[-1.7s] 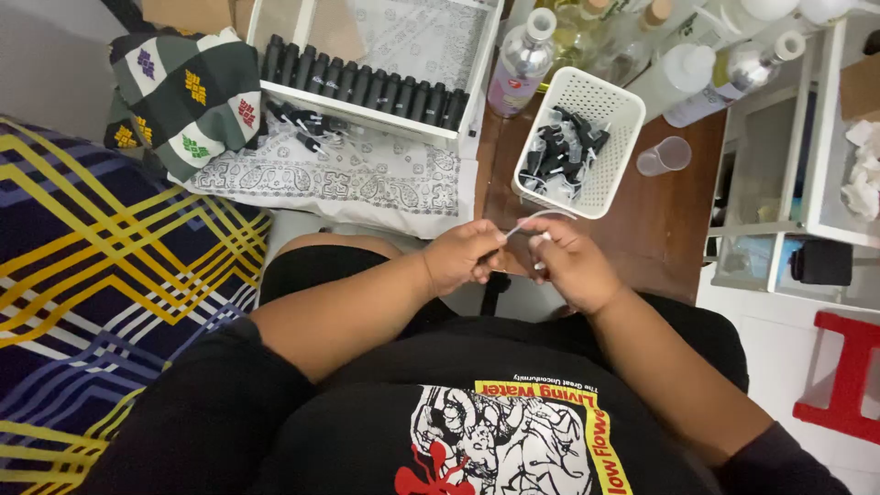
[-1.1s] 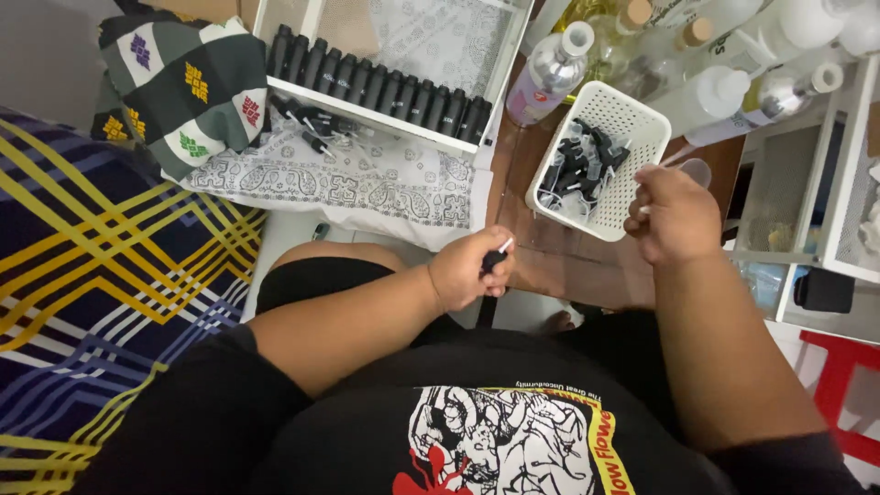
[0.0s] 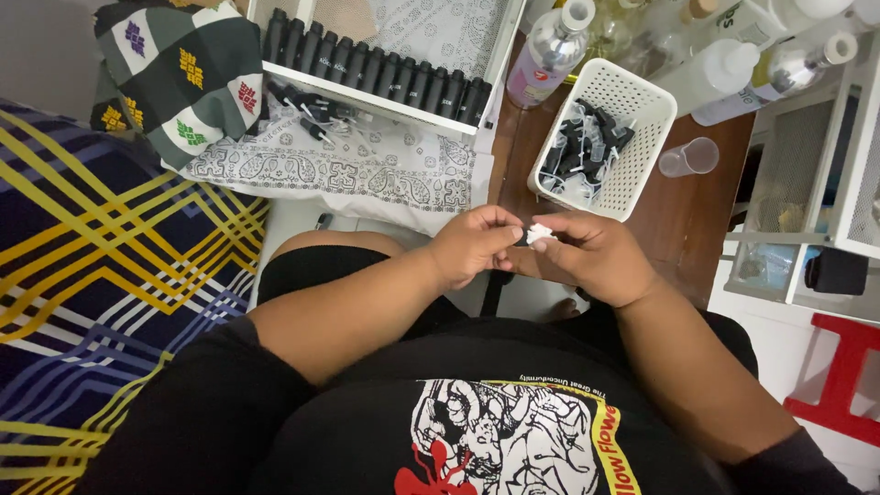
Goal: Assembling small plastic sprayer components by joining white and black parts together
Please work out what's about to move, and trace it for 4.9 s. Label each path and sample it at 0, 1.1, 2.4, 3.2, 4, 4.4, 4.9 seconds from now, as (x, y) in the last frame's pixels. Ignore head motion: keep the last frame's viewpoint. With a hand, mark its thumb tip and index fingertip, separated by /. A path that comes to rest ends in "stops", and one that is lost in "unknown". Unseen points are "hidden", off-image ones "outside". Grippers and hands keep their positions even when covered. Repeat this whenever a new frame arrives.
left hand: (519, 235)/(520, 227) (523, 243)/(519, 225) (523, 236)/(522, 217) (529, 236)/(526, 217) (526, 238)/(525, 227) (516, 224)/(517, 251) (519, 226)/(516, 258)

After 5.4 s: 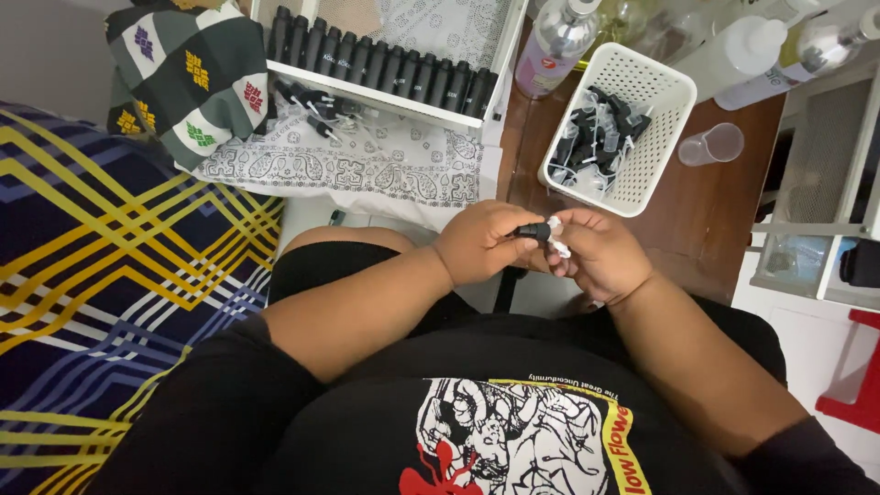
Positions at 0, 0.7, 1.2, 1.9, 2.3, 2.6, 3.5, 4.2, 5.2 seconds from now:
black sprayer pump head: (533, 231) (587, 187) (644, 177) hidden hidden hidden hidden hidden hidden
black sprayer pump head: hidden hidden hidden hidden hidden hidden (590, 283) (553, 246) (576, 274)
small white tissue wad: (558, 242) (586, 240) (647, 219) (661, 222) (657, 232) (659, 222) (568, 289) (649, 262) (617, 306)
small clear sprayer cap: hidden hidden hidden hidden hidden hidden (583, 271) hidden (591, 298)
left hand: (535, 236)/(545, 227) (528, 219)/(534, 215) (407, 131)/(407, 126) (335, 128)/(322, 101) (358, 119)/(343, 105) (362, 120)/(350, 112) (592, 296)/(589, 269) (560, 252)/(529, 243) (612, 306)/(595, 284)
right hand: (550, 227)/(547, 227) (585, 207)/(581, 200) (653, 186)/(651, 192) (668, 195)/(672, 198) (664, 205)/(665, 208) (667, 204)/(661, 198) (559, 277)/(559, 284) (669, 241)/(653, 251) (629, 299)/(608, 277)

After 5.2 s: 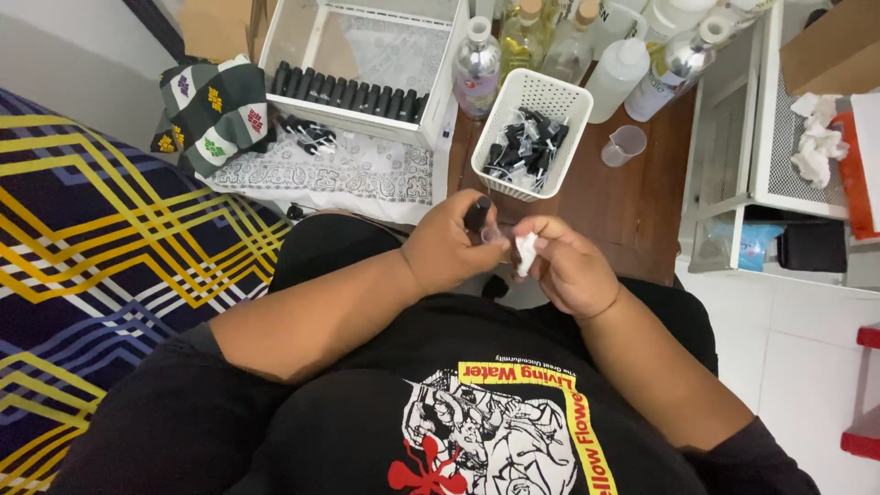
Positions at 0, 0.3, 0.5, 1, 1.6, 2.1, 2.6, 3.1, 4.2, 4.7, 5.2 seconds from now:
black sprayer pump head: (476, 214) (484, 220) (485, 224) (483, 214) (489, 231) (489, 213) (486, 230) (480, 220) (495, 239) (486, 220) (495, 244)
small white tissue wad: (525, 253) (523, 250) (521, 252) (525, 251) (520, 252) (515, 247) (504, 261) (516, 246) (523, 241) stops
small clear sprayer cap: (491, 235) (500, 242) (501, 245) hidden hidden hidden hidden hidden hidden (512, 235) (513, 238)
left hand: (508, 241)/(493, 224) (514, 258)/(503, 231) (513, 258)/(502, 233) (517, 239)/(498, 232) (521, 260)/(495, 248) (511, 215)/(499, 237) (512, 229)/(495, 243) (511, 226)/(501, 234) (526, 243)/(519, 232) (512, 225)/(504, 242) (510, 248)/(521, 235)
right hand: (534, 246)/(515, 228) (520, 253)/(525, 234) (521, 249)/(518, 235) (516, 257)/(517, 232) (522, 254)/(522, 237) (517, 254)/(516, 239) (506, 260)/(505, 256) (529, 245)/(524, 238) (532, 243)/(531, 237) (535, 241)/(534, 234) (528, 239)/(522, 236)

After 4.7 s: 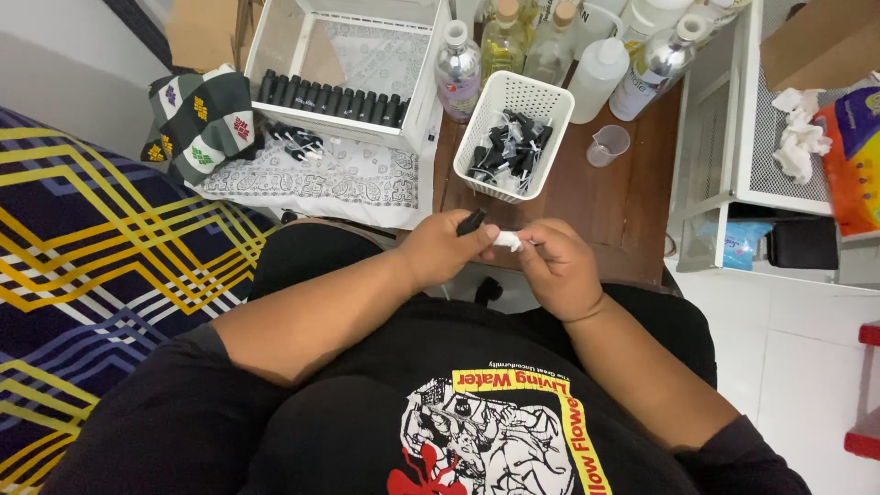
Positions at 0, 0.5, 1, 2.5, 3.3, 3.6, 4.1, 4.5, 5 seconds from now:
black sprayer pump head: (470, 223) (479, 247) (476, 232) (477, 239) (478, 233) (468, 215) (472, 147) (450, 142) (413, 125)
small white tissue wad: (507, 241) (510, 243) (510, 245) (504, 244) (507, 240) (535, 217) (542, 208) stops
thin translucent dip tube: hidden hidden (437, 296) hidden hidden hidden (460, 219) (456, 211) (451, 199)
small clear sprayer cap: (496, 238) (498, 241) (499, 243) hidden (499, 238) (494, 217) hidden hidden hidden
left hand: (496, 228)/(489, 244) (494, 250)/(504, 237) (499, 242)/(491, 240) (505, 242)/(499, 234) (502, 244)/(498, 235) (491, 221)/(485, 218) (476, 153)/(485, 150) (471, 148)/(461, 138) (427, 133)/(425, 129)
right hand: (519, 243)/(518, 237) (513, 242)/(507, 238) (518, 246)/(518, 243) (512, 248)/(510, 242) (515, 241)/(512, 237) (545, 219)/(544, 218) (550, 211)/(551, 210) stops

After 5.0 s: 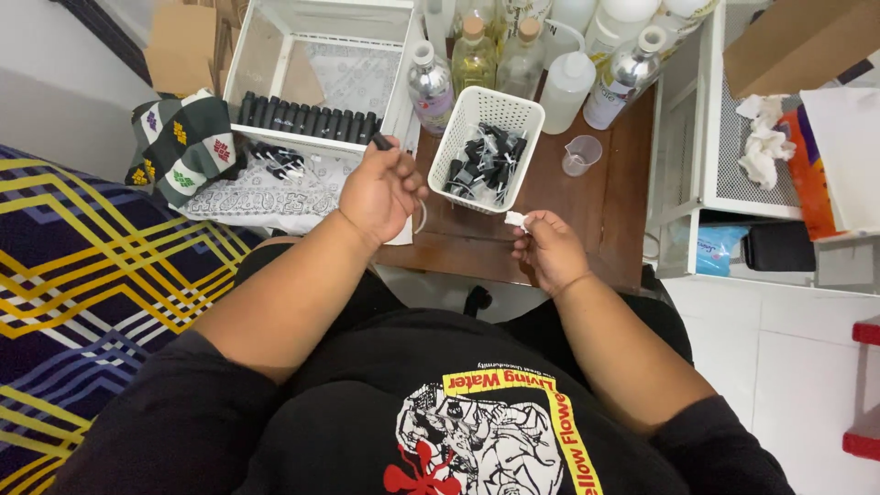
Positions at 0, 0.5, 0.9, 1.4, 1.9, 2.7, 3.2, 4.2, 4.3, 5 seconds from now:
black sprayer pump head: (382, 143) (366, 160) (367, 157) (379, 166) (418, 180) (470, 227) (433, 211) (459, 230) (470, 240) (476, 259)
small white tissue wad: (517, 219) (518, 220) (515, 223) (513, 225) (502, 230) (492, 243) (492, 250) (500, 227) (496, 231) (519, 231)
thin translucent dip tube: (424, 213) (421, 214) (419, 214) (416, 214) (447, 229) (463, 234) (472, 237) (507, 200) (516, 214) (518, 229)
left hand: (397, 150)/(395, 146) (355, 141)/(371, 155) (355, 136)/(375, 149) (374, 147)/(386, 157) (407, 166)/(428, 171) (480, 240)/(485, 226) (448, 211)/(452, 212) (462, 231)/(457, 225) (473, 244)/(465, 234) (484, 264)/(483, 255)
right hand: (525, 221)/(526, 219) (526, 223)/(527, 222) (523, 224)/(525, 222) (521, 226)/(524, 225) (510, 230)/(512, 229) (487, 252)/(491, 235) (486, 256)/(487, 245) (498, 235)/(498, 226) (495, 236)/(495, 226) (521, 224)/(523, 222)

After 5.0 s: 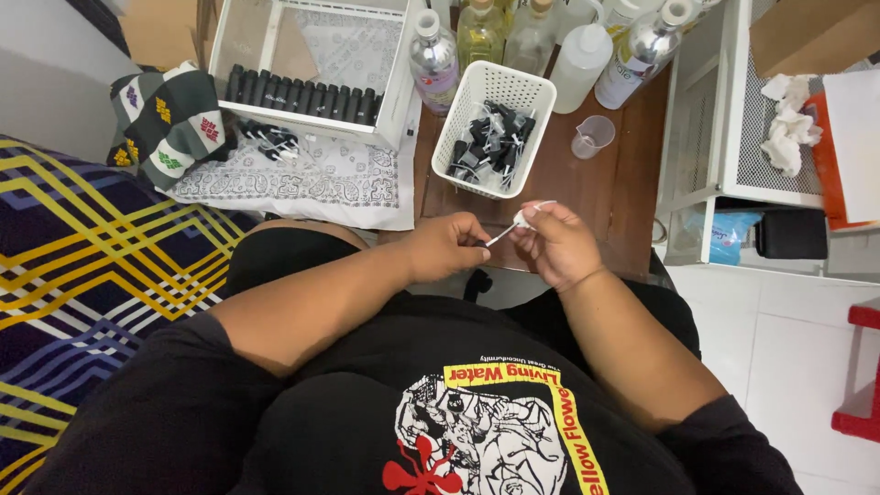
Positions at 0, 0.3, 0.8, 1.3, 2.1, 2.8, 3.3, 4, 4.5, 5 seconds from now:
black sprayer pump head: (478, 247) (476, 245) (467, 247) (443, 240) (435, 204) (435, 203) (432, 207) stops
small white tissue wad: (524, 219) (540, 209) (493, 244) (476, 225) (446, 192) (435, 200) (438, 203) (450, 212) stops
thin translucent dip tube: (523, 217) (519, 220) (507, 215) (570, 158) hidden hidden hidden hidden hidden hidden
left hand: (487, 254)/(486, 243) (483, 250)/(483, 241) (473, 256)/(475, 245) (443, 239)/(455, 239) (432, 205)/(440, 196) (432, 197)/(440, 196) (430, 194)/(425, 207) (441, 218)/(440, 209) (437, 225)/(442, 209) (434, 216)/(438, 208)
right hand: (526, 211)/(528, 209) (542, 200)/(544, 197) (484, 237)/(474, 229) (543, 175)/(540, 182) (449, 194)/(452, 185) (435, 202)/(436, 186) (435, 211)/(435, 191) (445, 218)/(452, 207) (452, 225)/(455, 228) (447, 217)/(453, 219)

